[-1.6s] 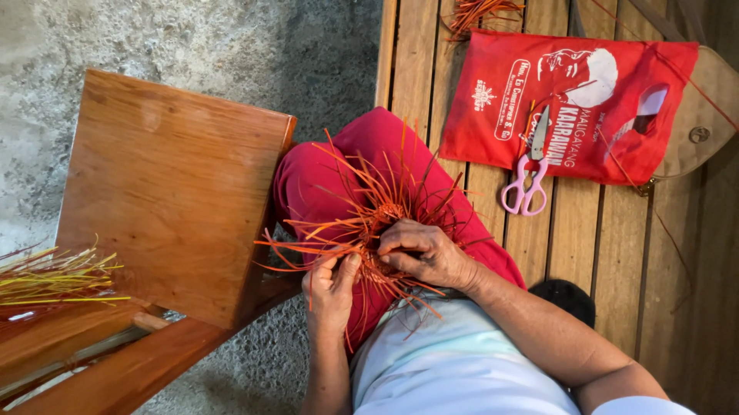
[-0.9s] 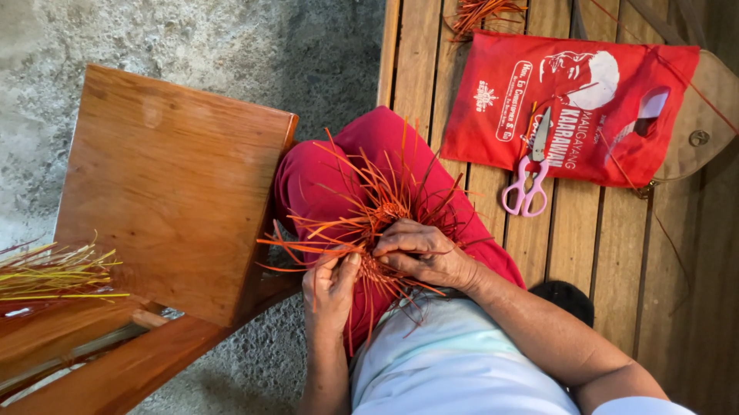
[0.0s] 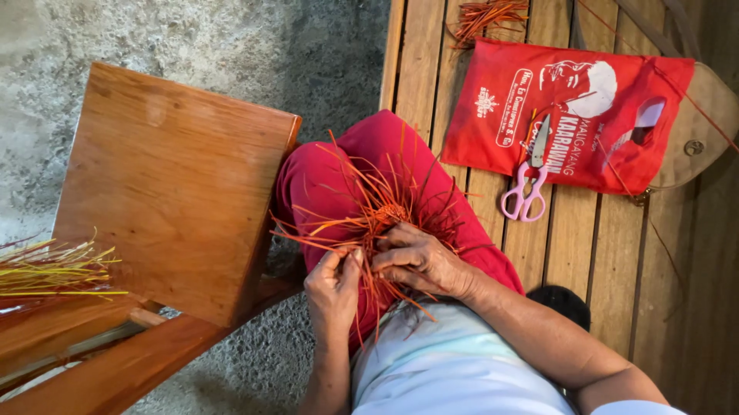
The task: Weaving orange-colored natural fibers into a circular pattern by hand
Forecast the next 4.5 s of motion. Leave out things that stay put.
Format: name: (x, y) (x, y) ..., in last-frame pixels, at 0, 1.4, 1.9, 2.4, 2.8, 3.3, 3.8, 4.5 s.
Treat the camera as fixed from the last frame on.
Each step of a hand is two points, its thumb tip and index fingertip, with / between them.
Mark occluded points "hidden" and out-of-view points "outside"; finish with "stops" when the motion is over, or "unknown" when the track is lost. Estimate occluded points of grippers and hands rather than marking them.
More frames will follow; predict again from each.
left hand: (356, 255)/(355, 249) (361, 251)/(358, 247) (371, 251)/(360, 243) (361, 249)/(359, 244) (361, 252)/(359, 246) (366, 255)/(361, 247) (361, 252)/(356, 244) (367, 254)/(362, 248)
right hand: (378, 273)/(371, 268) (378, 244)/(376, 239) (373, 247)/(367, 238) (377, 250)/(370, 243) (379, 252)/(367, 242) (384, 272)/(375, 268) (383, 261)/(372, 248) (387, 263)/(376, 262)

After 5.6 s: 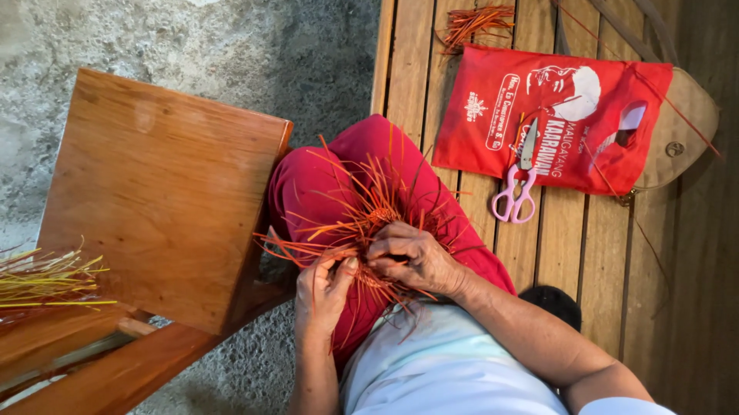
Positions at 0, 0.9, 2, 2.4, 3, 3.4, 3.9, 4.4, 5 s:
right hand: (377, 265)/(368, 261) (382, 276)/(367, 269) (385, 270)/(368, 267) (387, 277)/(370, 275) (383, 266)/(373, 264) (377, 262)/(369, 255) (360, 250)/(359, 241) (371, 266)/(368, 261) (363, 261)/(361, 250)

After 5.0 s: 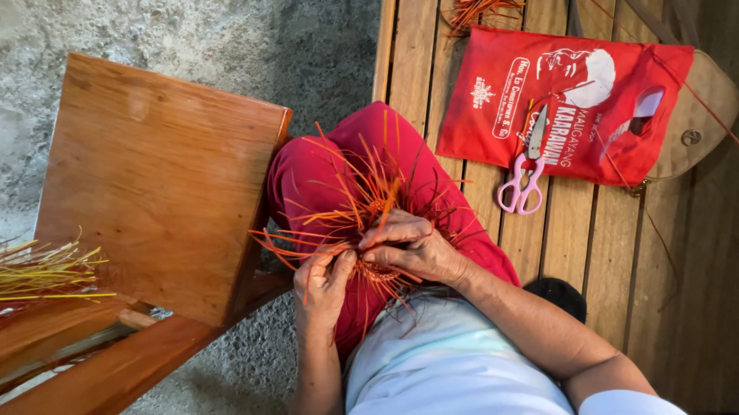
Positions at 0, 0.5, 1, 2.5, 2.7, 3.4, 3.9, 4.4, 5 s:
right hand: (365, 256)/(363, 245) (370, 243)/(369, 239) (368, 244)/(364, 239) (382, 262)/(365, 257) (380, 254)/(367, 244) (379, 247)/(377, 239) (378, 238)/(377, 222) (372, 255)/(382, 258) (374, 277)/(364, 268)

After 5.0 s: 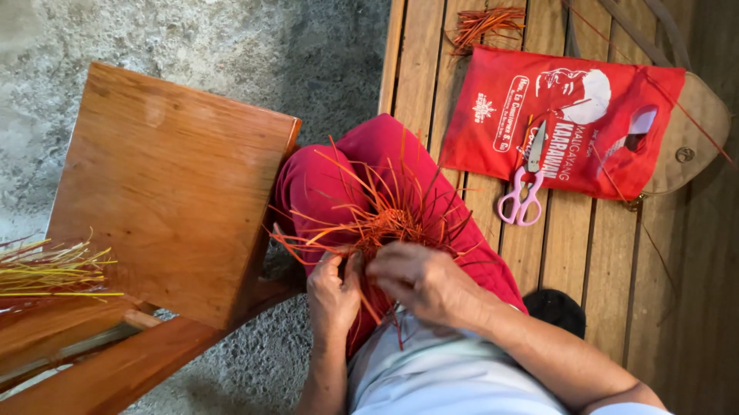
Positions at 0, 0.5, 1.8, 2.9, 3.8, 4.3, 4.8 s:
left hand: (355, 256)/(355, 255) (358, 256)/(356, 250) (350, 251)/(346, 245) (349, 248)/(341, 250) (336, 263)/(336, 255) stops
right hand: (377, 281)/(368, 272) (378, 265)/(371, 261) (357, 265)/(359, 260) (359, 254)/(356, 251) (365, 302)/(350, 290) (370, 278)/(357, 267) (368, 265)/(359, 260)

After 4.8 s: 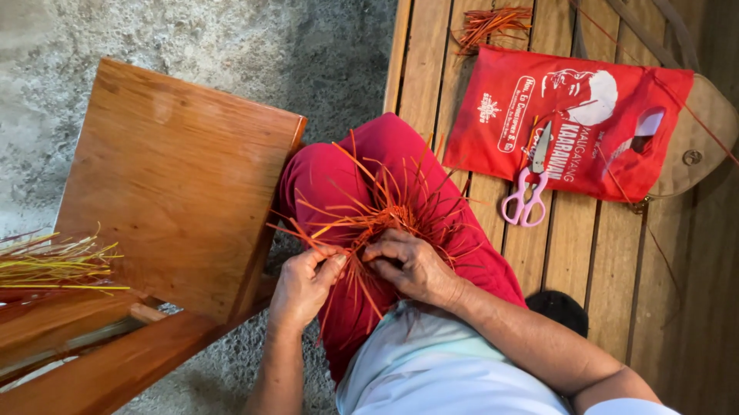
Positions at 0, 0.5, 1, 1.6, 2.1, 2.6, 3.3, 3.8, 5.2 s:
orange woven fiber piece: (388, 236) (390, 234) (395, 235) (389, 233) (391, 235) (388, 236) (385, 248) (389, 254) (385, 247)
right hand: (373, 262)/(364, 257) (368, 270)/(370, 265) (357, 284)/(366, 268) (367, 270)/(367, 267) (373, 258)/(370, 252) (369, 250)/(366, 243) (370, 246)/(372, 236) (418, 192)/(419, 183) (375, 256)/(378, 249)

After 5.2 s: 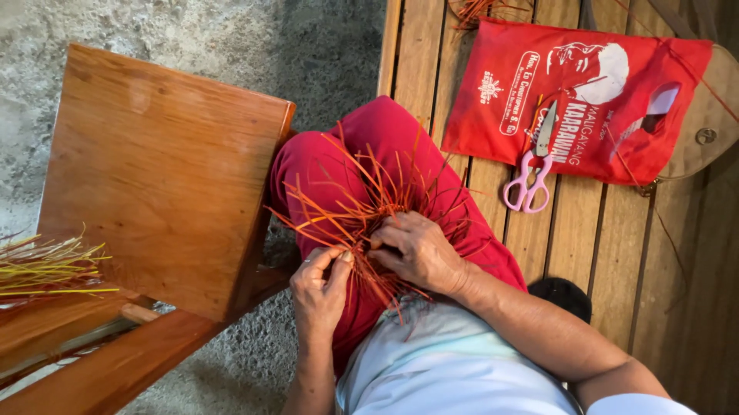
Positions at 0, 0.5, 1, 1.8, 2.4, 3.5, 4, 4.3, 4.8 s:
right hand: (370, 251)/(373, 243) (358, 248)/(354, 240) (361, 244)/(349, 239) (352, 254)/(348, 248) (363, 267)/(356, 260) (360, 254)/(359, 248) (349, 250)/(343, 246) (373, 289)/(365, 281) (359, 267)/(379, 259)

